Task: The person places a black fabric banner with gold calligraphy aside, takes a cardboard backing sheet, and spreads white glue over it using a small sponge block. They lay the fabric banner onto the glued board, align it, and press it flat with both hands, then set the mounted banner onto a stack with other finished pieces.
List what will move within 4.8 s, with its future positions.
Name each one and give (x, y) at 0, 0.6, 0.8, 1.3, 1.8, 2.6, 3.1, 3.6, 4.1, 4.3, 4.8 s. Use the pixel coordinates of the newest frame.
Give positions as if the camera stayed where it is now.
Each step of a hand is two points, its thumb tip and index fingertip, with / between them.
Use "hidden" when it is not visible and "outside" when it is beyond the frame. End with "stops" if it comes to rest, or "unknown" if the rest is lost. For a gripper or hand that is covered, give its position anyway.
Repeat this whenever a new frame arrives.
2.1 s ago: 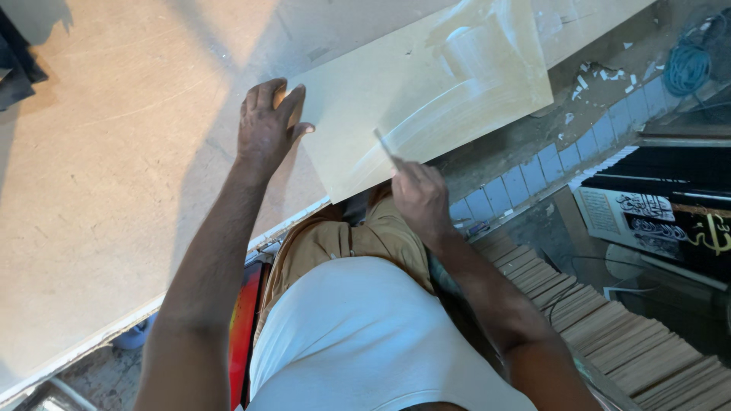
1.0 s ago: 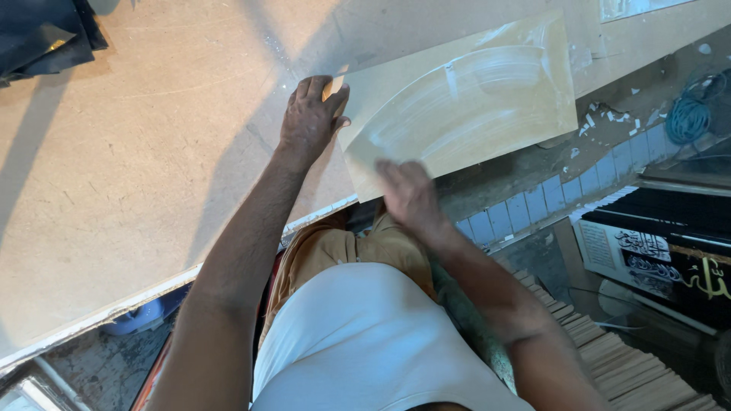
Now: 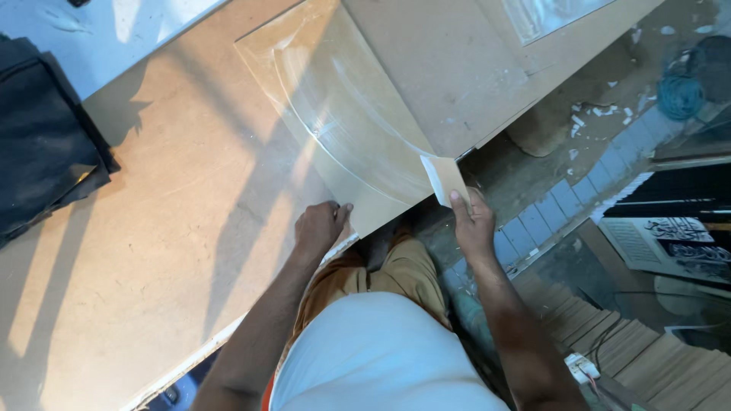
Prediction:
brown cardboard backing sheet: (337, 114) (347, 125) (344, 123) (350, 128) (416, 141) (382, 139) (379, 142) (374, 146) (366, 143) stops
small square glue spreader: (445, 180) (402, 170) (338, 194) (441, 188) (533, 138) (407, 187) (467, 147) (514, 82) (581, 32) (556, 49) hidden
left hand: (347, 207)/(335, 220) (334, 202)/(314, 168) (319, 191)/(313, 167) (327, 203)/(330, 177) (356, 212)/(296, 178) (351, 240)/(302, 224) (351, 240)/(303, 225) (350, 246)/(305, 220) (293, 244)/(248, 239) (240, 235)/(197, 236) outside/(26, 168)
right hand: (454, 191)/(449, 186) (426, 200)/(424, 187) (379, 218)/(371, 208) (464, 203)/(457, 201) (530, 156)/(525, 154) (412, 201)/(407, 198) (475, 168)/(468, 168) (495, 108)/(494, 101) (560, 43)/(549, 47) (561, 45)/(531, 59) (470, 118)/(466, 130)

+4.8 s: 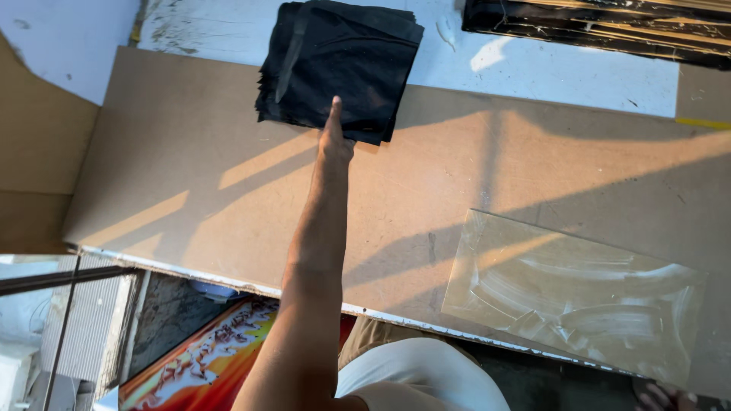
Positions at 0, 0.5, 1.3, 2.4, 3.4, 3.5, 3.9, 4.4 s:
stack of black fabric banners: (339, 71) (307, 119) (240, 189) (259, 202) (288, 194) stops
black fabric banner with gold calligraphy: hidden hidden hidden (282, 211) (231, 227) (201, 249) (236, 393) outside
left hand: (337, 84)/(345, 99) (269, 136)/(264, 137) (190, 216)/(191, 232) (267, 239)/(265, 234) (140, 240)/(134, 253) (113, 269)/(99, 270) outside outside
right hand: (677, 359)/(657, 359) (616, 329)/(608, 327) (316, 239)/(319, 221) (362, 223)/(369, 210) (381, 209)/(392, 184) (354, 216)/(361, 184) (303, 298)/(273, 259) (495, 389)/(486, 377)

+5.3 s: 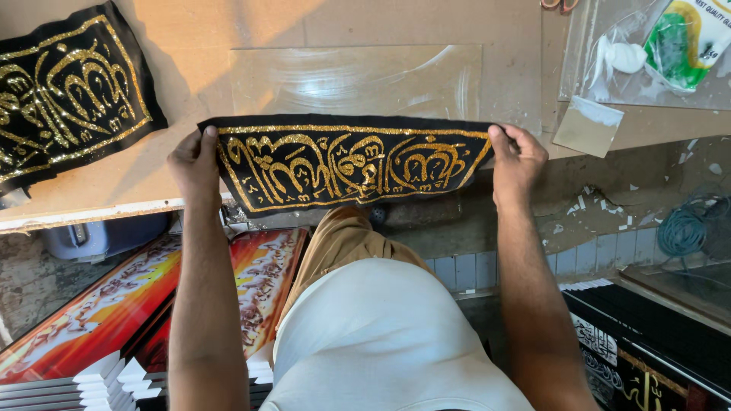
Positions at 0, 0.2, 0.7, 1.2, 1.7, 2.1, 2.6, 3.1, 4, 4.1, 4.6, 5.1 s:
black fabric banner with gold calligraphy: (352, 163) (353, 146) (354, 127) (353, 118) (353, 117) (352, 113) (354, 114) (357, 117) (368, 82) (366, 81) (354, 77) (354, 87)
left hand: (212, 129)/(214, 129) (220, 90)/(218, 91) (221, 64)/(217, 63) (212, 65)/(213, 66) (209, 61)/(209, 63) (217, 55)/(211, 49) (212, 45)/(211, 48) (216, 65)/(215, 71) (194, 64)/(205, 73) (189, 65)/(203, 73) (185, 56)/(203, 60) (212, 66)/(187, 58)
right hand: (494, 129)/(497, 126) (485, 85)/(487, 84) (483, 60)/(487, 59) (493, 46)/(496, 45) (496, 45)/(501, 46) (491, 41)/(496, 37) (498, 36)/(499, 42) (513, 57)/(505, 67) (516, 54)/(512, 56) (518, 49)/(507, 48) (530, 35)/(510, 33) (509, 45)/(516, 42)

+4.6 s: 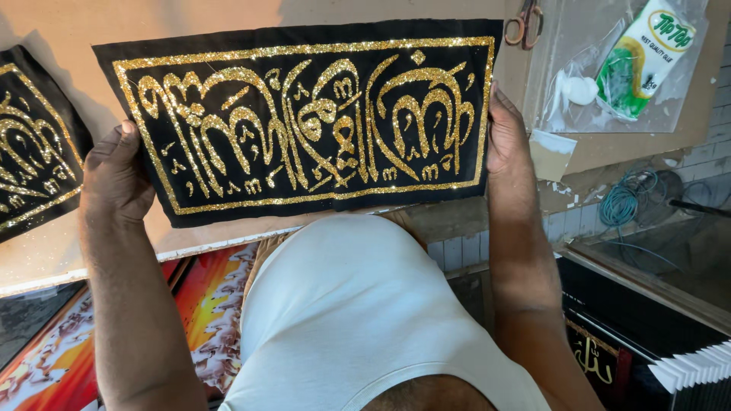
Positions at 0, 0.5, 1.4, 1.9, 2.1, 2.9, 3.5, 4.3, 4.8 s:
black fabric banner with gold calligraphy: (320, 123) (319, 125) (319, 125) (319, 125) (319, 125) (315, 122) (326, 179) stops
left hand: (126, 124)/(148, 121) (158, 117)/(126, 110) (254, 133)/(198, 92) (252, 115)/(191, 71) (251, 112)/(187, 66) (299, 191)/(274, 147) (315, 249)/(293, 209) (258, 227)/(205, 209) (206, 208)/(194, 199)
right hand: (495, 86)/(475, 80) (474, 87)/(480, 79) (390, 116)/(426, 71) (390, 96)/(425, 50) (391, 92)/(425, 46) (362, 176)/(367, 137) (369, 242)/(369, 199) (409, 188)/(444, 153) (442, 169)/(457, 140)

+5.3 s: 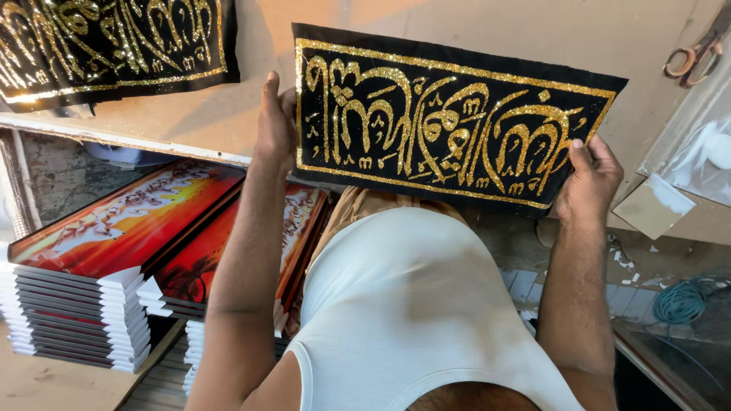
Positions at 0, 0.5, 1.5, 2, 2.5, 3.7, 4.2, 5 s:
black fabric banner with gold calligraphy: (445, 126) (431, 113) (431, 113) (431, 113) (431, 113) (403, 142) (365, 86) outside
left hand: (269, 76)/(318, 85) (356, 68)/(321, 24) (420, 90)/(397, 37) (356, 68)/(319, 14) (369, 125)/(342, 74) (376, 211)/(379, 199) (335, 160)/(332, 156) outside
right hand: (573, 142)/(580, 126) (532, 102)/(585, 78) (444, 117)/(486, 60) (534, 102)/(593, 65) (487, 154)/(538, 115) (454, 222)/(439, 197) (470, 221)/(509, 188) (478, 190)/(508, 176)

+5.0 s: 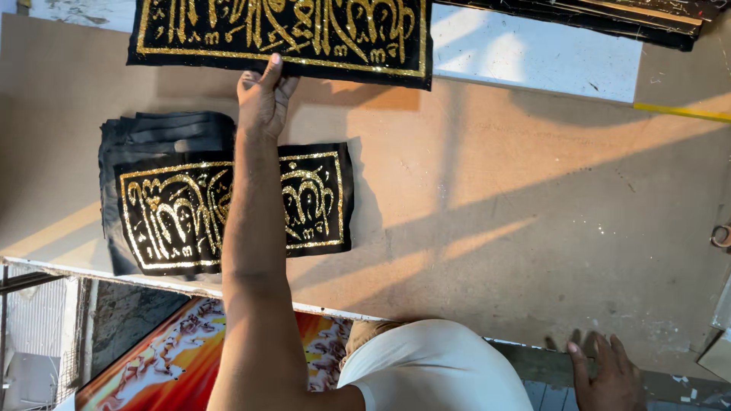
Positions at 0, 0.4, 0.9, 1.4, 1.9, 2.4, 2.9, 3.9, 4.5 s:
small square glue spreader: (718, 356) (718, 356) (718, 356) (720, 361) outside outside outside outside outside
black fabric banner with gold calligraphy: (283, 25) (279, 41) stops
brown cardboard backing sheet: hidden hidden hidden hidden hidden hidden hidden outside (567, 249)
left hand: (275, 52)/(261, 68) (324, 125)/(360, 121) (606, 260)/(626, 275) (702, 306)/(703, 319) (684, 311)/(654, 297) (639, 296)/(624, 296) (711, 241)/(687, 237) outside (465, 272)/(452, 259)
right hand: (572, 350)/(596, 335) (670, 380)/(624, 334) outside/(722, 368) (728, 368)/(715, 367) outside outside outside outside outside

